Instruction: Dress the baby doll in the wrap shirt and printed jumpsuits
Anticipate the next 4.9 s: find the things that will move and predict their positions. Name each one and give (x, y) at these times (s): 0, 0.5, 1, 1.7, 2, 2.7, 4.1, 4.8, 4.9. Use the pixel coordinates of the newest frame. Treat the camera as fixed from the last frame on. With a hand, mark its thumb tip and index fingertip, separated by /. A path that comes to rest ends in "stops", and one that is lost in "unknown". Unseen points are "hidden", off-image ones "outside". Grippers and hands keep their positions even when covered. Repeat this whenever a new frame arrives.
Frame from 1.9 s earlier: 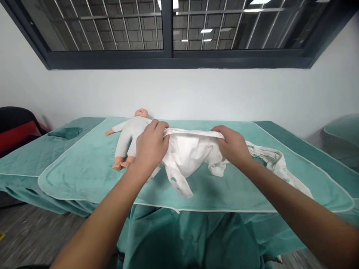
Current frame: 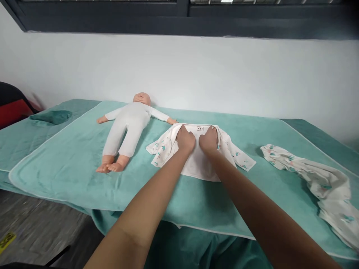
white printed wrap shirt: (197, 152) (195, 148) (195, 148) (191, 148) (193, 150) (197, 149) stops
left hand: (188, 133)/(183, 126) (189, 130)/(183, 122) (191, 134)/(184, 131) (177, 157)/(182, 156) (179, 160)/(181, 159) (178, 158)/(179, 156) stops
right hand: (205, 138)/(209, 128) (200, 131)/(206, 125) (198, 135)/(203, 129) (195, 153)/(200, 144) (202, 176)/(202, 169) (215, 173)/(213, 174) (252, 137)/(254, 131) (231, 142)/(228, 139) (228, 146)/(225, 143)

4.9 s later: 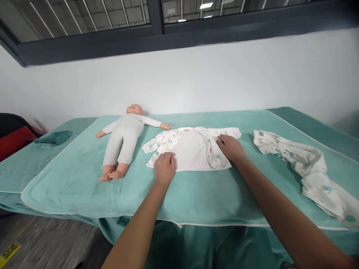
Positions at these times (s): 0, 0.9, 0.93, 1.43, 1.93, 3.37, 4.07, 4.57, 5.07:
white printed wrap shirt: (191, 149) (191, 150) (191, 150) (185, 149) (182, 150) (183, 152) (181, 151) (168, 151) (168, 151)
left hand: (171, 158)/(174, 156) (168, 146)/(169, 141) (170, 147)/(171, 142) (156, 138)/(157, 133) (158, 149)/(161, 147) (165, 168)/(170, 168) (166, 168)/(170, 168) (137, 159)/(141, 151) (121, 168)/(118, 168)
right hand: (218, 141)/(215, 139) (222, 141)/(218, 138) (222, 140)/(219, 138) (206, 139)/(208, 138) (204, 142)/(208, 141) (215, 135)/(217, 138) (200, 144)/(200, 137) (167, 126)/(168, 125) (131, 118)/(136, 119)

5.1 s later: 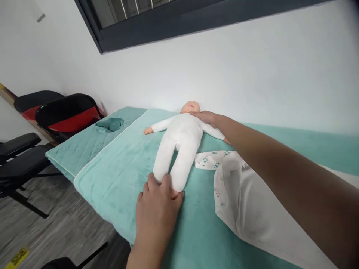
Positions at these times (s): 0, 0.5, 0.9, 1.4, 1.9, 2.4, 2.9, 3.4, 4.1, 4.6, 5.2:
white printed wrap shirt: (261, 205) (261, 205) (261, 205) (261, 205) (257, 206) (251, 197) (264, 205) (263, 195) (267, 193) (285, 188) (291, 191)
baby doll: (184, 133) (233, 152) outside (308, 181) (309, 190) (320, 197) (307, 191) (315, 185) (299, 179) (300, 183) (319, 188)
left hand: (173, 191)/(168, 187) (226, 265)/(222, 240) outside outside (254, 178)/(253, 173) (227, 155)/(229, 155) (266, 155)/(265, 156) (269, 156)/(271, 150) (302, 147)/(319, 146) (295, 157)/(285, 160) (330, 146)/(328, 155)
right hand: (192, 116)/(195, 118) (245, 124)/(240, 123) outside/(350, 151) (320, 139)/(310, 127) (243, 159)/(238, 155) (254, 161)/(255, 159) (248, 161)/(256, 162) (353, 150)/(337, 150) (342, 171)/(320, 154) (333, 172)/(317, 150) (342, 177)/(336, 169)

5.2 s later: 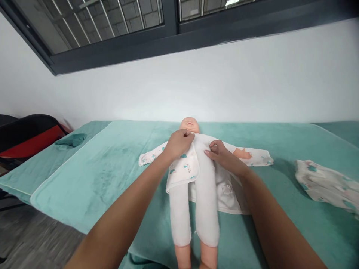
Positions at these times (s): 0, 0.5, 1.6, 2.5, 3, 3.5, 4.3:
white printed wrap shirt: (185, 166) (220, 177) hidden (192, 163) (189, 162) (189, 162) (188, 165)
baby doll: (201, 161) (195, 157) (184, 161) (190, 169) stops
left hand: (192, 136)/(190, 141) (222, 139)/(223, 131) (202, 144)/(205, 142) (176, 142)/(178, 139) (160, 163)/(162, 153) (144, 155)/(146, 146) (138, 157)/(143, 149)
right hand: (205, 151)/(210, 148) (212, 149)/(212, 146) unknown

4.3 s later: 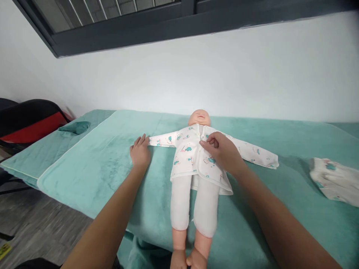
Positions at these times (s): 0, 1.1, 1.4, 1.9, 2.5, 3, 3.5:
white printed wrap shirt: (198, 157) (198, 153) (202, 147) (205, 134) (205, 136) (205, 137) hidden
baby doll: (197, 163) (197, 161) (201, 155) (204, 141) stops
left hand: (145, 147)/(150, 139) (171, 148)/(173, 145) (184, 145)/(184, 138) (189, 141)/(186, 131) (182, 141)/(179, 136) (186, 142)/(184, 138) (182, 139)/(182, 138)
right hand: (202, 143)/(209, 144) (217, 146)/(221, 161) (217, 138)/(219, 148) (219, 134)/(219, 131) (238, 135)/(241, 145) (258, 141)/(262, 140) unknown

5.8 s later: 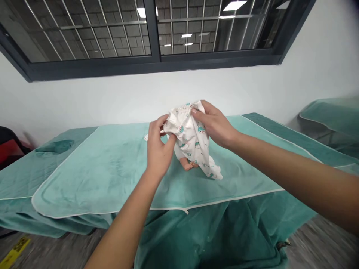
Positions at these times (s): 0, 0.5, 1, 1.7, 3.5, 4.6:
white printed baby pants: (192, 137) (168, 148) (199, 168) (196, 173) (193, 174) (194, 152)
left hand: (176, 134)/(172, 119) (166, 105)/(163, 101) (189, 149)/(190, 146) (190, 148)/(189, 140) (199, 156)/(199, 156) (193, 134)/(194, 131)
right hand: (190, 111)/(186, 110) (195, 106)/(195, 105) (205, 115)/(203, 131) (198, 145)/(184, 153) (204, 161)/(199, 159) (199, 141)/(196, 139)

